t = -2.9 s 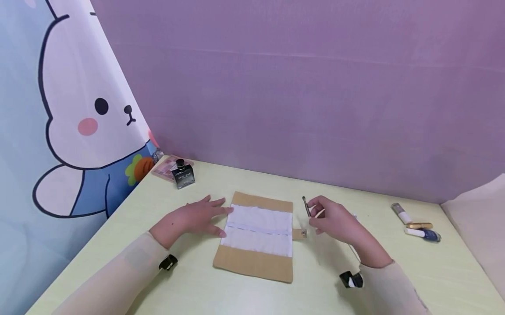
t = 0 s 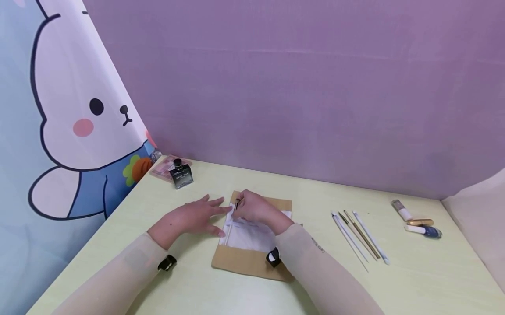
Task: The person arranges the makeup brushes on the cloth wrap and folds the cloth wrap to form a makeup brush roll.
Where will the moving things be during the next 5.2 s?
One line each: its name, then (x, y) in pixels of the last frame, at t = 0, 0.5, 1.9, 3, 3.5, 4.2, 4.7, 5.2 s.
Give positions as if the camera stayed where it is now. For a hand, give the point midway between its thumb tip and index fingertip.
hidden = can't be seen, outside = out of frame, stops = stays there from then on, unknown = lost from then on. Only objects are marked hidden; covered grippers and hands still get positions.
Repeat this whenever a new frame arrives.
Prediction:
long white makeup brush: (349, 242) (349, 242) (349, 242) (349, 242) (345, 249) (323, 276) stops
right hand: (232, 210) (234, 214) (302, 194) (341, 224) (338, 228) (317, 257) (312, 270) (315, 266)

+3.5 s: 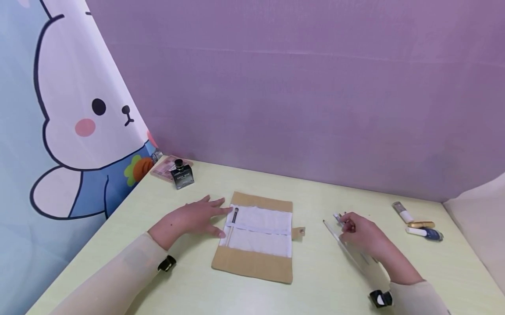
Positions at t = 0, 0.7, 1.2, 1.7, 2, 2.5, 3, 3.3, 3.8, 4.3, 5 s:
long white makeup brush: (346, 250) (323, 277) (325, 276) (327, 276) (327, 276) (323, 268) (300, 243) (281, 217) (257, 199) (250, 202) (245, 217)
right hand: (339, 230) (318, 258) (313, 271) (316, 267) (317, 269) (312, 256) (296, 233) (281, 205) (261, 187) (252, 191) (247, 198)

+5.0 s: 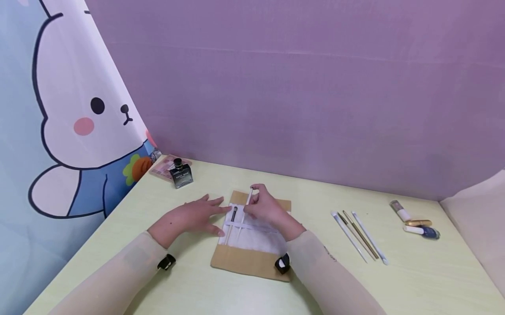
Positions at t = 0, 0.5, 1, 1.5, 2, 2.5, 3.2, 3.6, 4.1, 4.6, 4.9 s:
long white makeup brush: (244, 216) (241, 224) (240, 228) stops
pale blue makeup brush: (349, 237) (349, 237) (349, 237) (349, 237) (349, 237) (349, 237) (349, 237) (347, 239) (342, 235) (331, 232) (321, 225)
right hand: (246, 197) (242, 208) (244, 211) (261, 204) (309, 198) (336, 210) (340, 222) (339, 225) (333, 222) (321, 215) (314, 208)

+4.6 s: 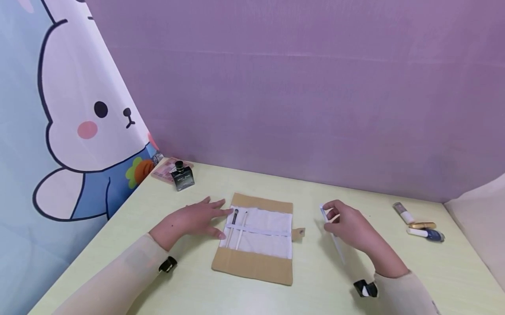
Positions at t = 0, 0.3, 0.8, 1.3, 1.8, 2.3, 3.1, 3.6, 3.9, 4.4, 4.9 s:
pale blue makeup brush: (333, 234) (323, 227) (304, 213) (283, 205) (266, 203) (260, 210) (255, 226) (253, 231) stops
right hand: (323, 217) (316, 210) (304, 198) (288, 192) (270, 191) (263, 195) (255, 213) (252, 219) (253, 221) (261, 210) (293, 193)

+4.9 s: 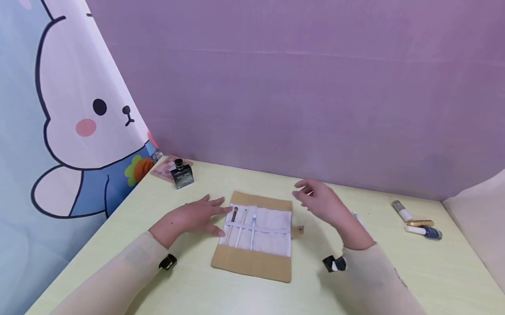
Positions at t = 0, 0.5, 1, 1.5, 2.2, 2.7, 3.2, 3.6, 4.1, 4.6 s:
beige makeup brush with dark pointed tip: (360, 235) (360, 235) (360, 235) (360, 235) (356, 237) (356, 236) (350, 231) (341, 225) (324, 215) (297, 207)
right hand: (293, 191) (330, 190) (350, 208) (351, 220) (347, 224) (348, 223) (341, 220) (333, 218) (320, 209) (300, 198)

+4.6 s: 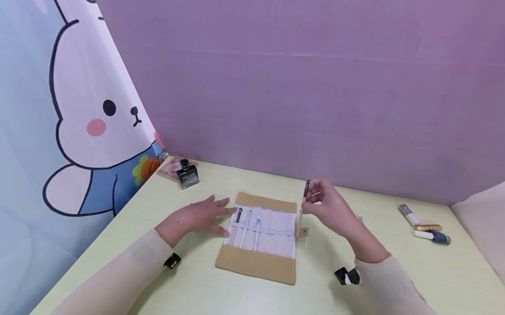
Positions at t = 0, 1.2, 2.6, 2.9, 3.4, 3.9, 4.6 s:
beige makeup brush with dark pointed tip: (301, 208) (277, 206) (271, 224) (269, 230) (268, 234) stops
right hand: (304, 199) (280, 197) (270, 215) (269, 218) (268, 222) (268, 223) (300, 198)

